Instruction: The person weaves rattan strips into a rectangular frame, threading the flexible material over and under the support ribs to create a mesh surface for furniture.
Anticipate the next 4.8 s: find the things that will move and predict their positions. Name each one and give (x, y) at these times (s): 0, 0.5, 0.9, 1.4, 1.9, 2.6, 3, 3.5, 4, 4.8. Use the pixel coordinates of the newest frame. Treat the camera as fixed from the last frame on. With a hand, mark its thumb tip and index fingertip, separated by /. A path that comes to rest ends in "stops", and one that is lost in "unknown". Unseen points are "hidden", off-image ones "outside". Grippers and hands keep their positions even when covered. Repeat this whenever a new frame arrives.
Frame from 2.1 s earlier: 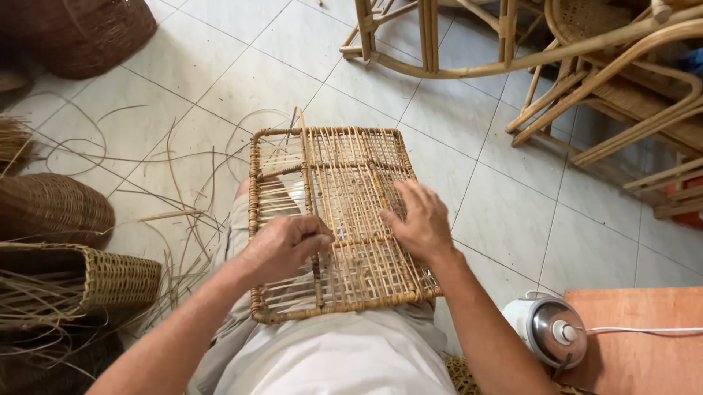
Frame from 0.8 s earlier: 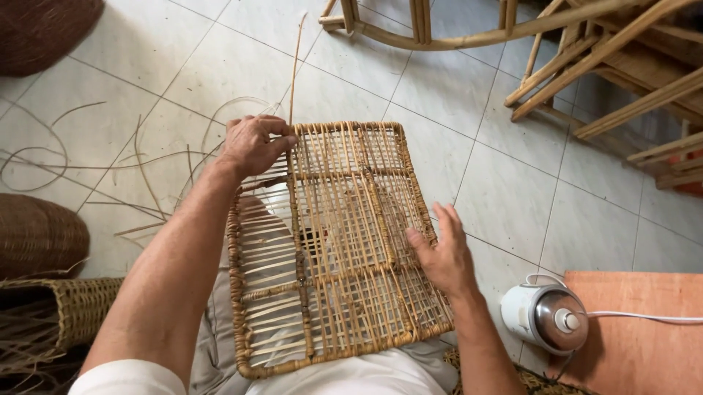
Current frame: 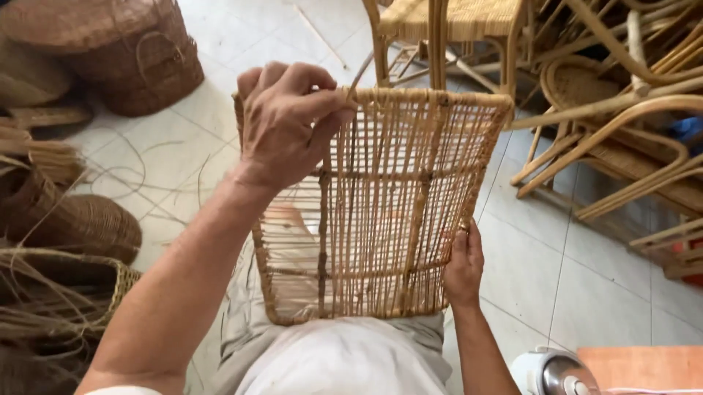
rectangular woven rattan frame: (365, 214) (356, 231) (347, 234) (356, 239) (358, 241) (360, 240) (360, 240) (356, 240) stops
long thin rattan strip: (360, 72) (366, 73) (421, 48) (345, 80) (343, 65) (352, 78) (343, 91) (345, 88) (344, 79) (351, 96)
left hand: (357, 108)/(349, 103) (330, 115)/(330, 115) (316, 107)/(322, 110) (337, 110)/(343, 108) (339, 109)/(338, 111) (339, 134)/(335, 91) (327, 208)/(319, 164) (334, 210)/(314, 200) (327, 206)/(311, 201) (332, 214)/(314, 203)
right hand: (462, 234)/(469, 219) (372, 139)/(375, 85) (329, 185)/(331, 100) (339, 154)/(352, 85) (329, 197)/(344, 100) (333, 196)/(348, 114) (335, 195)/(354, 116) (334, 199)/(352, 115) (324, 197)/(350, 113) (361, 100)/(339, 76)

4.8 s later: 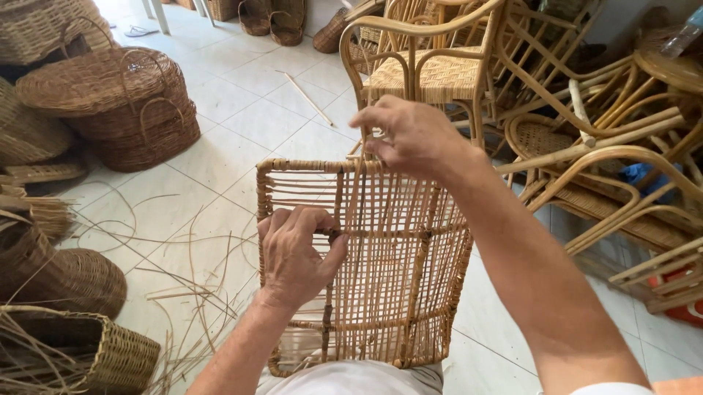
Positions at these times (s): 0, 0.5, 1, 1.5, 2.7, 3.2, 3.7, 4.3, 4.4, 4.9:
long thin rattan strip: (364, 137) (543, 76) (583, 192) (423, 298) (467, 319) (469, 322) (473, 286) (412, 248) (425, 200) (430, 186)
left hand: (345, 238)/(331, 227) (343, 233)/(329, 224) (347, 230)/(334, 227) (345, 235)/(337, 225) (344, 232)/(344, 231) (342, 234)/(340, 234) stops

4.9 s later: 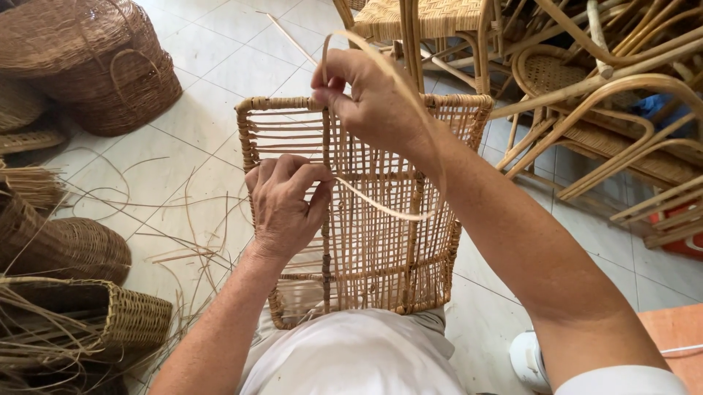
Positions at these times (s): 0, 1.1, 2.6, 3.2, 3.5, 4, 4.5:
long thin rattan strip: (426, 123) (382, 145) (363, 49) (323, 54) (313, 52) (364, 36) (343, 21)
left hand: (327, 181)/(328, 180) (327, 180)/(326, 179) (326, 179)/(321, 178) (323, 182)/(329, 180) (334, 197)/(331, 181) (335, 199)/(330, 179) (331, 203)/(328, 183)
right hand: (319, 95)/(322, 90) (319, 106)/(327, 100) (321, 102)/(323, 89) (319, 103)/(323, 103) (316, 109)/(323, 107) (317, 106)/(324, 107) (318, 114)/(321, 111)

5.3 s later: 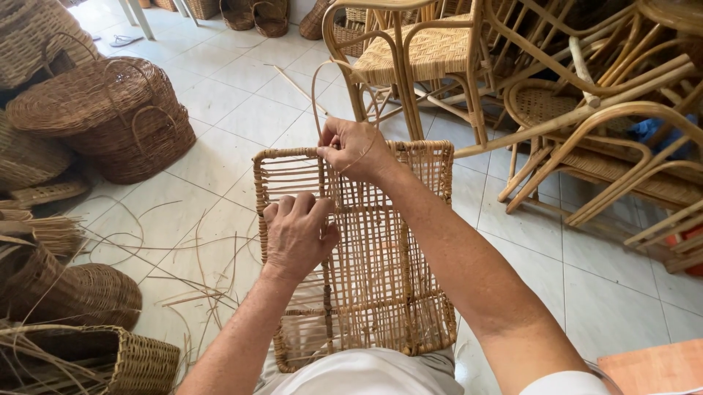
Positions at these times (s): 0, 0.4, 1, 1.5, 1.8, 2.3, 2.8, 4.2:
long thin rattan strip: (346, 66) (334, 60) (321, 62) (312, 59) (325, 74) (326, 65) (325, 67) (399, 311)
left hand: (332, 228)/(328, 212) (332, 219)/(329, 212) (328, 219)/(325, 216) (325, 217)/(321, 215) (324, 217)/(320, 215) (322, 215)/(318, 213) (316, 227)/(320, 214) (314, 225)/(318, 209)
right hand: (320, 152)/(320, 147) (321, 154)/(323, 147) (334, 169)/(326, 140) (330, 224)/(328, 207) (330, 221)/(329, 211) stops

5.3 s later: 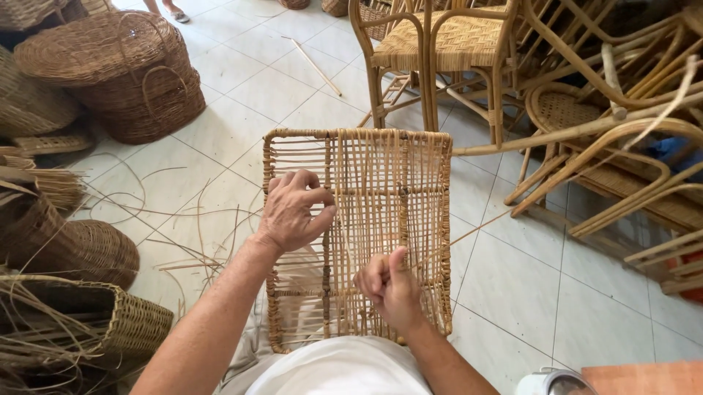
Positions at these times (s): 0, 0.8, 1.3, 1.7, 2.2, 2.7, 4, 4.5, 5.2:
rectangular woven rattan frame: (357, 239) (361, 238) (360, 241) (360, 243) (372, 238) (365, 241) (375, 243) (388, 252) (391, 252)
long thin rattan strip: (472, 233) (374, 291) (492, 242) (483, 264) (456, 250) (488, 261) (497, 208) (574, 175) (439, 93)
left hand: (335, 208)/(329, 208) (342, 203)/(337, 188) (337, 203)/(336, 195) (336, 200)/(335, 196) (345, 203)/(346, 196) (342, 204)/(341, 197) (360, 237)/(358, 205) (372, 226)/(381, 202) (379, 181)/(384, 179)
right hand: (406, 250)/(379, 289) (401, 255)/(387, 303) (450, 250)/(417, 299) (450, 265)/(419, 323) (413, 285)/(399, 340) (427, 289)/(406, 339) (403, 301)/(397, 359) (452, 303)/outside (548, 33)/(415, 52)

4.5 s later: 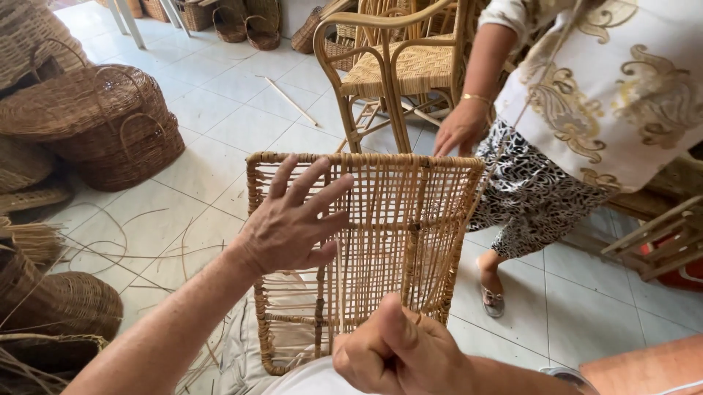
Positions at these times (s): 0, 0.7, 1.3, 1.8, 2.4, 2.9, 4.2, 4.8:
rectangular woven rattan frame: (358, 266) (357, 263) (356, 263) (351, 269) (346, 272) (347, 265) (342, 260) (344, 258)
long thin rattan strip: (483, 176) (370, 119) (331, 104) (322, 88) (328, 69) (318, 209) (287, 198) (251, 235)
left hand: (341, 243)/(347, 220) (338, 199)/(344, 198) (322, 167)/(325, 175) (318, 150)/(325, 150) (326, 147)/(328, 151) (312, 231)/(313, 242) (311, 284)/(320, 259) (303, 300)/(306, 268)
right hand: (397, 297)/(399, 386) (418, 71)/(333, 91) (332, 199)/(348, 153) (324, 195)/(349, 166) (333, 188)/(337, 172) (337, 204)/(338, 155) (322, 228)/(335, 148) (315, 227)/(338, 148)

